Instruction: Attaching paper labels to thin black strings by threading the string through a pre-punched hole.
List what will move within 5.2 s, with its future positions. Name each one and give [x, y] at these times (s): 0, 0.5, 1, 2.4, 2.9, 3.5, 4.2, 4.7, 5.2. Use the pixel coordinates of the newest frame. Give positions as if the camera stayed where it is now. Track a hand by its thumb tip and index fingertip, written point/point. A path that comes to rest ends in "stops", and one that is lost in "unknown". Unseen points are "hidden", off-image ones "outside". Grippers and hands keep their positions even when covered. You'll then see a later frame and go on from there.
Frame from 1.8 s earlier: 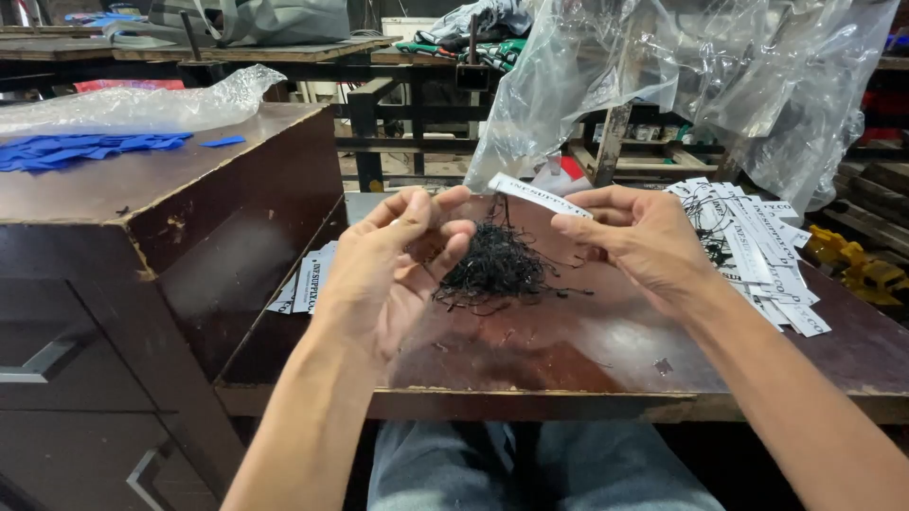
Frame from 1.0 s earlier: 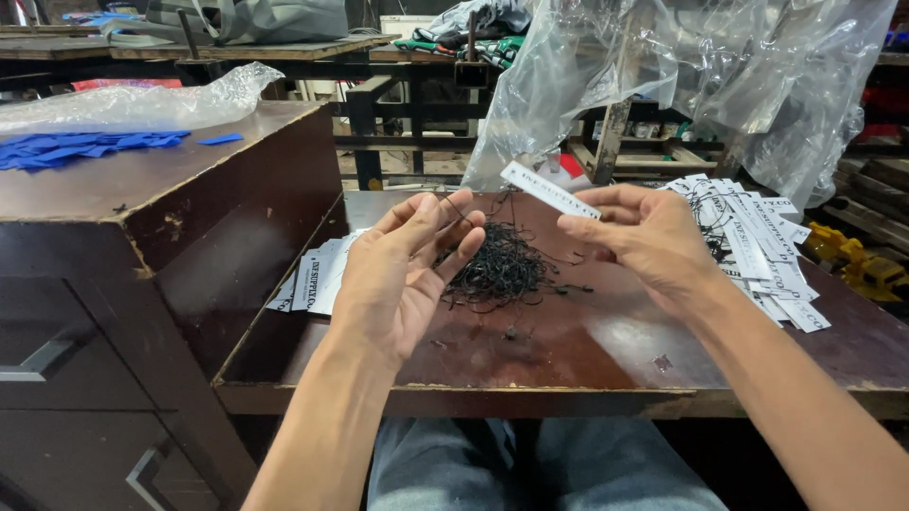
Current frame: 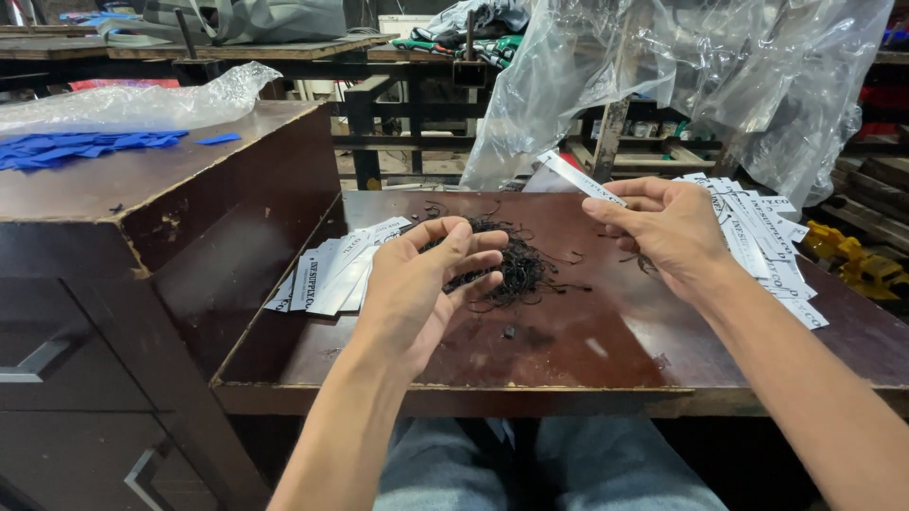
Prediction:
white printed paper label: [582, 180] [643, 184] [777, 242] hidden hidden hidden hidden hidden hidden
left hand: [468, 222]/[470, 227] [561, 272]/[561, 279] [577, 295]/[579, 306] [362, 270]/[353, 251] [341, 290]/[342, 274] [361, 301]/[365, 278] [389, 309]/[398, 286] [336, 268]/[353, 257] [344, 283]/[358, 269]
right hand: [584, 207]/[603, 194] [644, 212]/[661, 195] [760, 226]/[800, 227] [564, 270]/[566, 258] [575, 276]/[568, 264] [537, 268]/[532, 258] [559, 255]/[559, 243] [561, 267]/[559, 253] [577, 264]/[571, 248]

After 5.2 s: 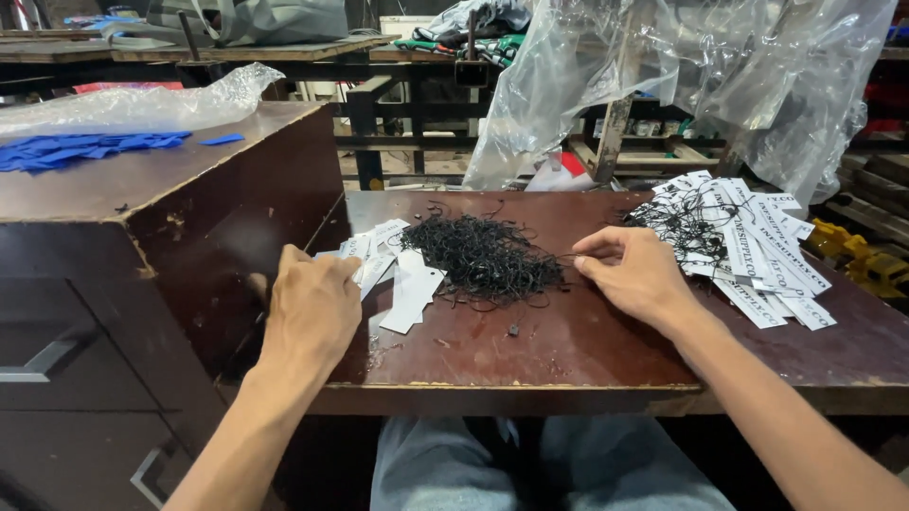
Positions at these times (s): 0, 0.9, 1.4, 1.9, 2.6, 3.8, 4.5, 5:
white printed paper label: hidden hidden [385, 256] [387, 251] [439, 263] [496, 295] [517, 299] [523, 301]
thin black string: hidden hidden hidden [478, 300] [478, 297] [515, 271] [506, 259] [497, 263]
left hand: [347, 283]/[360, 269] [397, 271]/[364, 236] [397, 270]/[373, 250] [397, 264]/[377, 242] [447, 272]/[430, 236] [515, 277]/[489, 245] [504, 262]/[503, 255] [498, 268]/[493, 265]
right hand: [579, 263]/[574, 247] [517, 292]/[520, 277] [558, 269]/[551, 261] [488, 293]/[477, 295] [484, 279]/[489, 286] [518, 262]/[513, 269] [516, 255]/[513, 273] [502, 253]/[502, 273]

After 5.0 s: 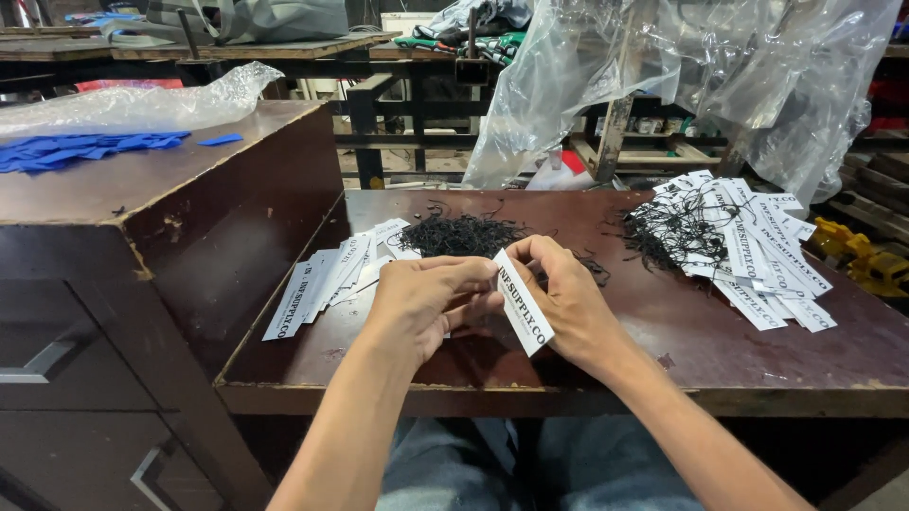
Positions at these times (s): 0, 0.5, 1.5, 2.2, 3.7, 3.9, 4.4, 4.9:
white printed paper label: [523, 302] [487, 277] [488, 248] [539, 207] [774, 255] hidden hidden hidden
thin black string: [496, 264] [455, 248] [437, 224] [450, 211] hidden hidden hidden hidden
left hand: [497, 269]/[493, 266] [464, 252]/[455, 246] [421, 237]/[420, 230] [397, 246]/[389, 236] [530, 300]/[530, 297] [460, 291]/[465, 287] [345, 269]/[336, 251] [338, 260]/[344, 255]
right hand: [501, 254]/[502, 274] [473, 298]/[497, 263] [489, 285]/[508, 254] [538, 243]/[550, 213] [742, 218]/[789, 226] [701, 229]/[728, 220] [566, 268]/[564, 253] [561, 274]/[562, 261]

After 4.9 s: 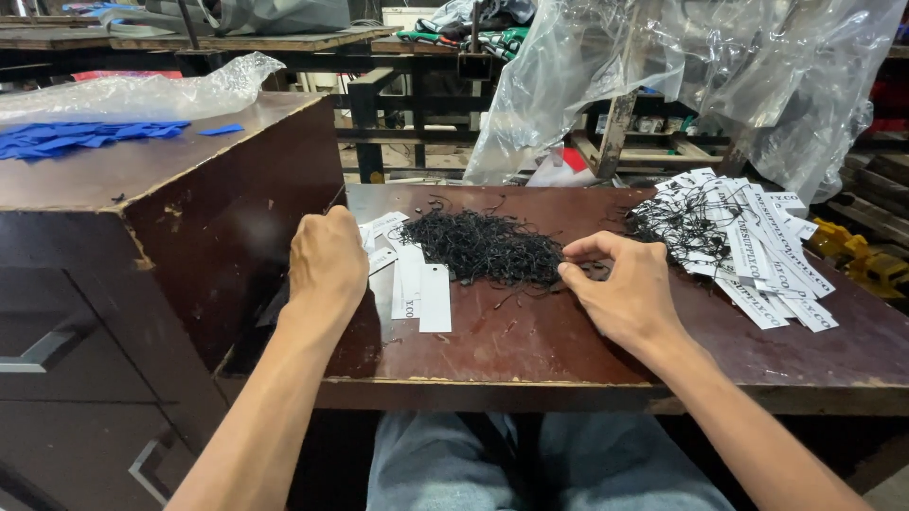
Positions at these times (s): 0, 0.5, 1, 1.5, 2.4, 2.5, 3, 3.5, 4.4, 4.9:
white printed paper label: hidden hidden [380, 245] [446, 279] [447, 254] [449, 253] [461, 260] [485, 264] [524, 249] [525, 290]
thin black string: hidden [505, 299] [500, 304] [502, 294] [522, 285] [522, 281] [520, 271] [523, 260] [527, 249] [516, 243]
left hand: [340, 254]/[346, 248] [382, 246]/[388, 245] [384, 261]/[404, 242] [469, 279]/[453, 260] [478, 240]/[423, 243] [486, 252]/[421, 246] [486, 254]/[431, 243] [507, 260]/[419, 262] [515, 253]/[524, 248] [510, 255]/[508, 243]
right hand: [564, 271]/[565, 257] [556, 282]/[548, 271] [506, 298]/[508, 303] [499, 290]/[514, 297] [524, 263]/[527, 273] [526, 261]/[528, 269] [527, 254]/[528, 268] [527, 249]/[527, 260] [535, 239]/[529, 253] [518, 244]/[514, 249]

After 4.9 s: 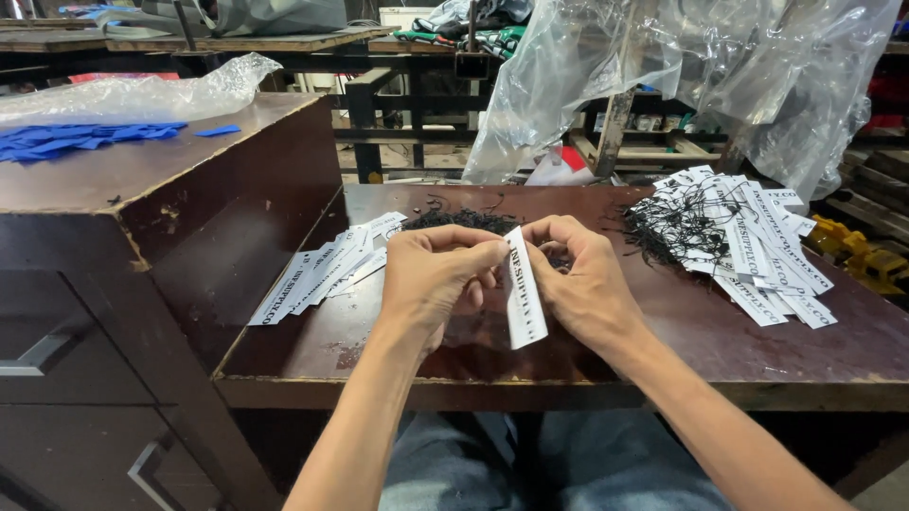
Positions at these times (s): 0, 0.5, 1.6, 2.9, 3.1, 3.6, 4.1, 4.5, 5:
white printed paper label: [523, 288] [500, 287] [526, 276] [639, 223] [665, 218] [748, 193] [783, 235] hidden hidden
thin black string: [513, 241] [501, 245] [474, 235] [537, 211] hidden hidden hidden hidden hidden
left hand: [506, 254]/[505, 241] [500, 253]/[497, 241] [435, 241]/[446, 230] [447, 258]/[460, 257] [483, 265]/[494, 268] [553, 286]/[556, 288] [395, 282]/[396, 275] [345, 263]/[333, 243] [350, 273]/[339, 248]
right hand: [514, 242]/[511, 247] [503, 251]/[499, 242] [522, 291]/[530, 248] [645, 228]/[643, 199] [669, 220]/[667, 197] [755, 194]/[757, 183] [764, 211]/[773, 200] [649, 229]/[648, 218] [603, 270]/[596, 255]

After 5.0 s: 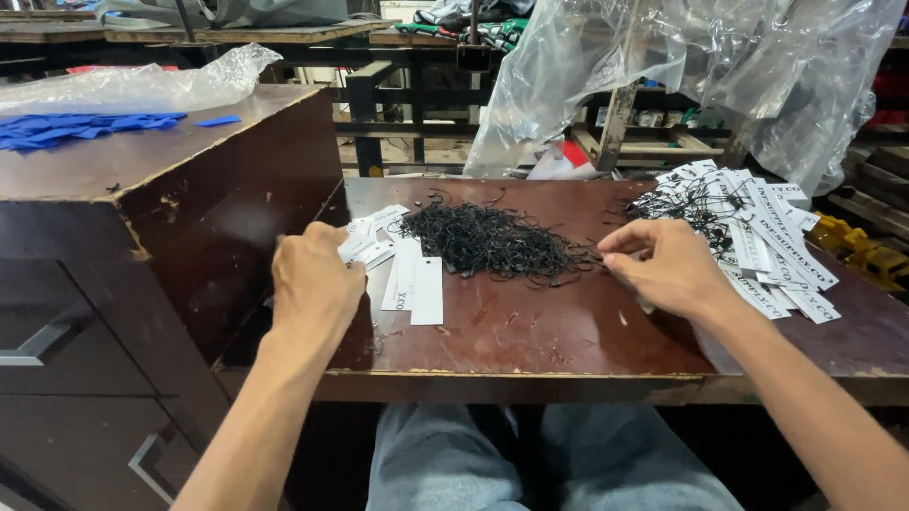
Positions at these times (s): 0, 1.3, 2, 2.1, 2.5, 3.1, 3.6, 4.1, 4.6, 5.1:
white printed paper label: hidden [349, 251] [489, 226] [501, 226] [518, 224] [505, 260] [509, 254] [492, 233] [531, 201] [551, 200]
thin black string: hidden [591, 245] [526, 226] [526, 222] [526, 219] [529, 217] [513, 214] [457, 202] [473, 186] [474, 191]
left hand: [352, 266]/[341, 241] [359, 250]/[365, 238] [514, 232]/[501, 203] [531, 235]/[510, 205] [546, 237]/[520, 210] [526, 228]/[527, 215] [508, 210]/[512, 204] [452, 214]/[455, 209] [441, 209]/[440, 210] [425, 211]/[423, 209]
right hand: [606, 264]/[599, 250] [589, 239]/[587, 236] [530, 216]/[525, 223] [527, 224]/[521, 231] [522, 214]/[517, 234] [513, 212]/[507, 238] [518, 211]/[516, 214] [511, 260]/[518, 241] [555, 214]/[557, 204] [575, 215]/[574, 204]

